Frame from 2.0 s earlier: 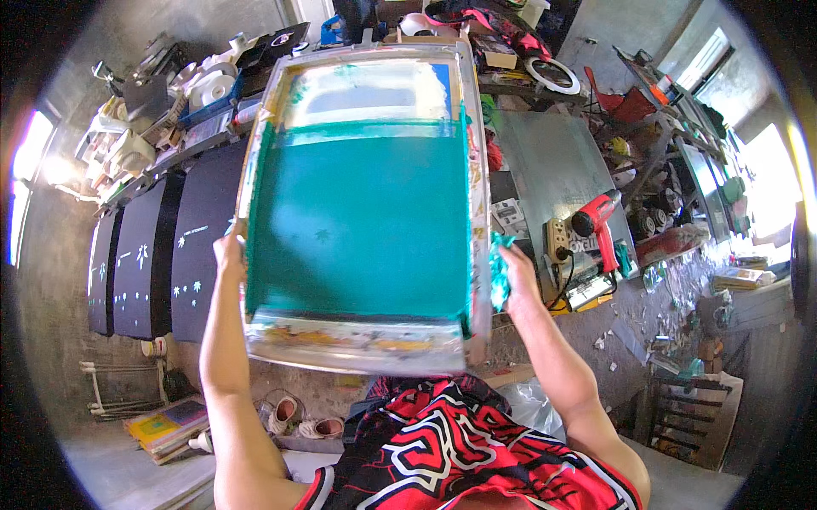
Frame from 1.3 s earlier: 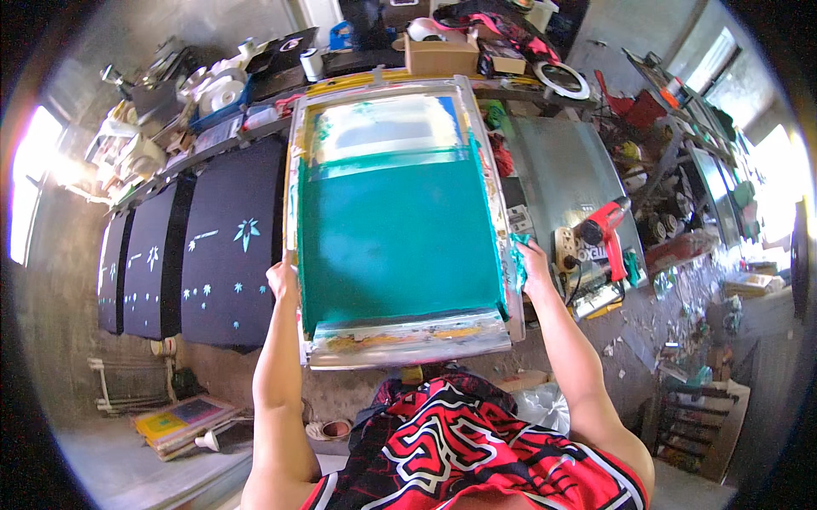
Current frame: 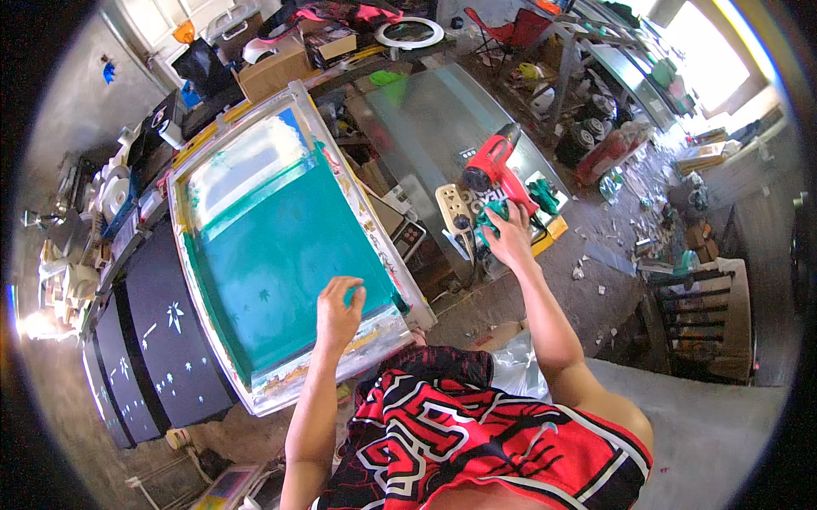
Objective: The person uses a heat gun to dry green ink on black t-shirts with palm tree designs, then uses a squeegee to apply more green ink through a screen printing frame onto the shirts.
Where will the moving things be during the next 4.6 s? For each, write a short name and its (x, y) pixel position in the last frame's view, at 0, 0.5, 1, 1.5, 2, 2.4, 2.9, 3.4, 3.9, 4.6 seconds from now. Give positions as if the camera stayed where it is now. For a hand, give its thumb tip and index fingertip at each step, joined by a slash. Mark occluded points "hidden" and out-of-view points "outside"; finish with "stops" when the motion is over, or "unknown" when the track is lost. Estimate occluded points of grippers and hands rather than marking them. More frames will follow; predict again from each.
red heat gun: (494, 162) (494, 162) (494, 162) (494, 162) (494, 162) (494, 162) (493, 159) (506, 149) (531, 278) (201, 421)
beige power strip with black plug: (453, 209) (453, 209) (453, 209) (453, 209) (453, 209) (453, 209) (453, 209) (455, 220) (432, 412) (233, 501)
left hand: (360, 291)/(358, 284) (415, 295)/(382, 267) (349, 421)/(317, 410) (286, 486)/(254, 486) (259, 426)/(239, 423) (387, 381)/(391, 376) (476, 263)/(466, 253) (474, 268)/(462, 258) (403, 441)/(405, 424) outside/(242, 504)
right hand: (488, 229)/(489, 211) (392, 293)/(377, 271) (317, 423)/(309, 431) (250, 464)/(252, 463) (291, 405)/(281, 398) (485, 265)/(475, 257) (506, 185)/(514, 178) (512, 184)/(523, 168) (561, 356)/(507, 301) (223, 452)/(222, 442)

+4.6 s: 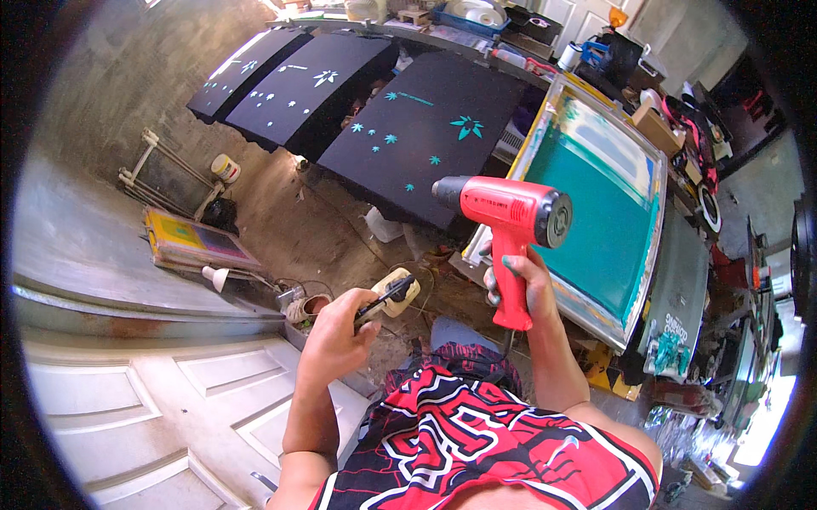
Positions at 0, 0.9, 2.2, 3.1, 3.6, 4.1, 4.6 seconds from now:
red heat gun: (508, 214) (464, 154) (423, 159) (458, 134) (464, 129) (465, 134) (488, 154)
beige power strip with black plug: (396, 292) (375, 213) (336, 215) (353, 224) (360, 215) stops
left hand: (373, 326)/(374, 301) (341, 218)/(347, 207) (327, 204)/(340, 200) (355, 209)/(380, 192) stops
right hand: (507, 258)/(490, 247) (472, 179)/(465, 181) (409, 188)/(410, 194) (446, 151)/(448, 160) (456, 148)/(452, 161) (458, 153)/(454, 167) (482, 172)/(479, 182)

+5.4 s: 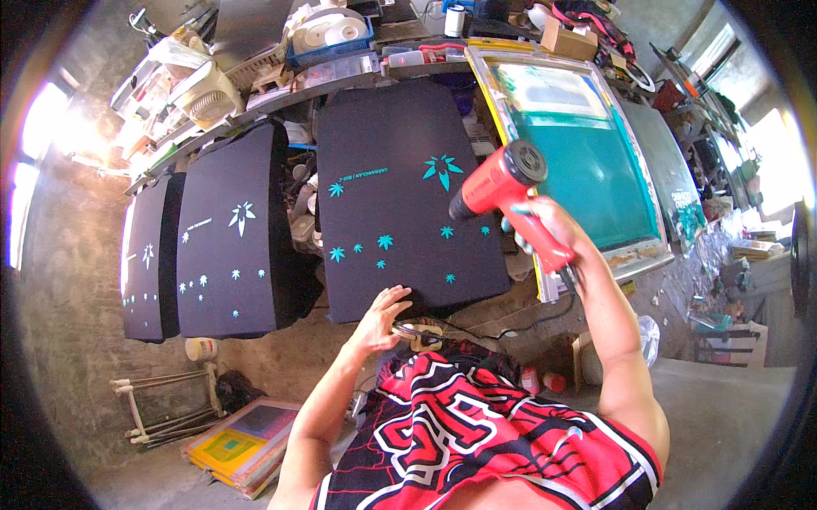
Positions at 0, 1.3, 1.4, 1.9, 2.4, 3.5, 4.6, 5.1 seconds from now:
red heat gun: (502, 182) (466, 119) (467, 123) (465, 116) (471, 119) (462, 129) (397, 203) (406, 192)
beige power strip with black plug: (425, 337) (419, 337) (418, 339) (422, 338) (417, 335) (421, 336) (364, 338) (361, 345)
left hand: (408, 333)/(410, 305) (405, 332)/(409, 303) (405, 332)/(408, 303) (406, 333)/(408, 301) (406, 330)/(409, 302) (401, 336)/(409, 311) (337, 333)/(346, 308) (352, 337)/(355, 306)
right hand: (517, 205)/(511, 216) (469, 131)/(470, 145) (470, 131)/(471, 145) (470, 130)/(470, 143) (470, 131)/(471, 142) (467, 134)/(465, 144) (410, 218)/(413, 238) (413, 217)/(415, 237)

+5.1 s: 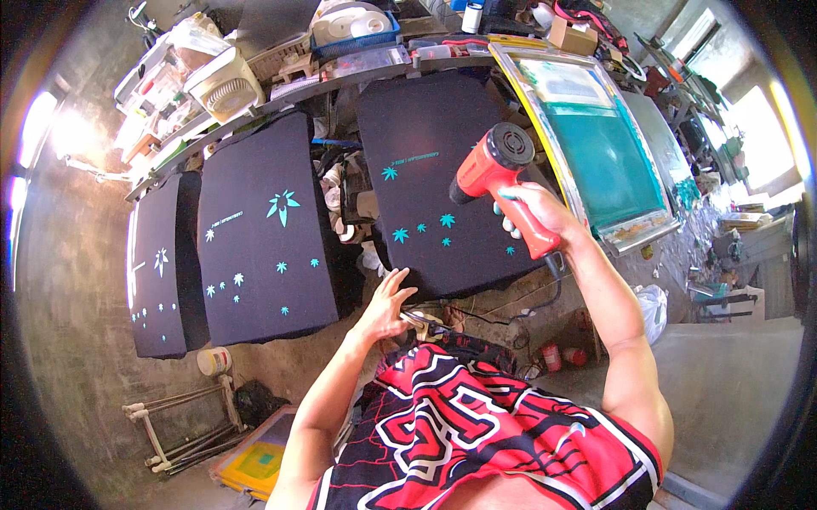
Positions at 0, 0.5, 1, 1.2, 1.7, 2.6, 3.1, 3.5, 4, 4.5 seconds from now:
red heat gun: (493, 167) (491, 181) (456, 201) (432, 196) (441, 195) (447, 210) (459, 206) (482, 202) (413, 122) (413, 116)
beige power strip with black plug: (426, 326) (424, 330) (423, 333) (421, 334) (392, 345) (389, 345) (398, 334) (412, 332) (419, 318) (414, 319)
left hand: (418, 319)/(415, 288) (412, 324)/(416, 290) (411, 331)/(415, 296) (411, 335)/(416, 302) (384, 340)/(394, 315) (369, 341)/(385, 318) (383, 329)/(399, 300) (403, 322)/(404, 282) (403, 312)/(402, 277) (407, 315)/(404, 281)
right hand: (504, 188)/(500, 208) (503, 198)/(499, 213) (473, 219)/(468, 237) (448, 221)/(443, 239) (450, 220)/(447, 237) (455, 234)/(449, 247) (470, 232)/(464, 247) (495, 224)/(488, 236) (425, 140)/(423, 160) (421, 135)/(421, 152)

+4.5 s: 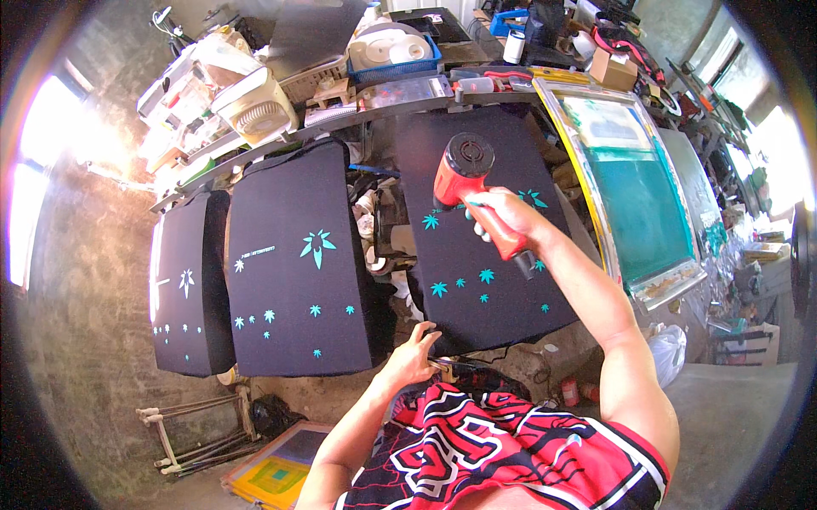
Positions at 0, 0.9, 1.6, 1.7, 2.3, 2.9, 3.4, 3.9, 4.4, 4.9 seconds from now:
red heat gun: (462, 173) (478, 172) (501, 170) (494, 171) (468, 177) (473, 179) (502, 186) (505, 178) (478, 187) (477, 194)
right hand: (470, 196)/(469, 213) (485, 193)/(481, 203) (500, 189)/(494, 200) (496, 191)/(488, 203) (478, 197)/(470, 215) (481, 201)/(474, 216) (510, 204)/(501, 214) (505, 201)/(497, 211) (490, 205)/(482, 218) (486, 217)/(477, 227)

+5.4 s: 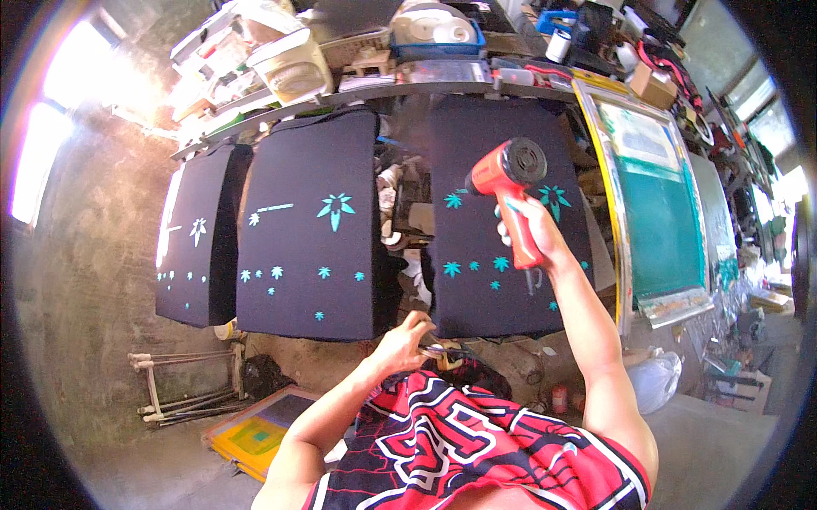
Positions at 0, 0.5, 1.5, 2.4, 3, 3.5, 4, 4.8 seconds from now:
red heat gun: (507, 172) (360, 260) (317, 330) (318, 259) (320, 259) (355, 264) (369, 255) (318, 165)
beige power strip with black plug: (444, 354) (366, 364) (296, 375) (315, 356) (314, 357) (312, 359) (310, 357) (311, 348)
left hand: (432, 352)/(432, 327) (346, 370)/(351, 345) (292, 366)/(295, 349) (304, 344)/(307, 317) (304, 346)/(306, 319) (304, 347)/(303, 316) (303, 346)/(301, 314) (299, 339)/(300, 317)
right hand: (509, 199)/(498, 207) (380, 289)/(376, 296) (320, 366)/(326, 361) (321, 291)/(325, 298) (324, 291)/(328, 298) (360, 295)/(365, 300) (380, 277)/(383, 292) (327, 189)/(332, 202)

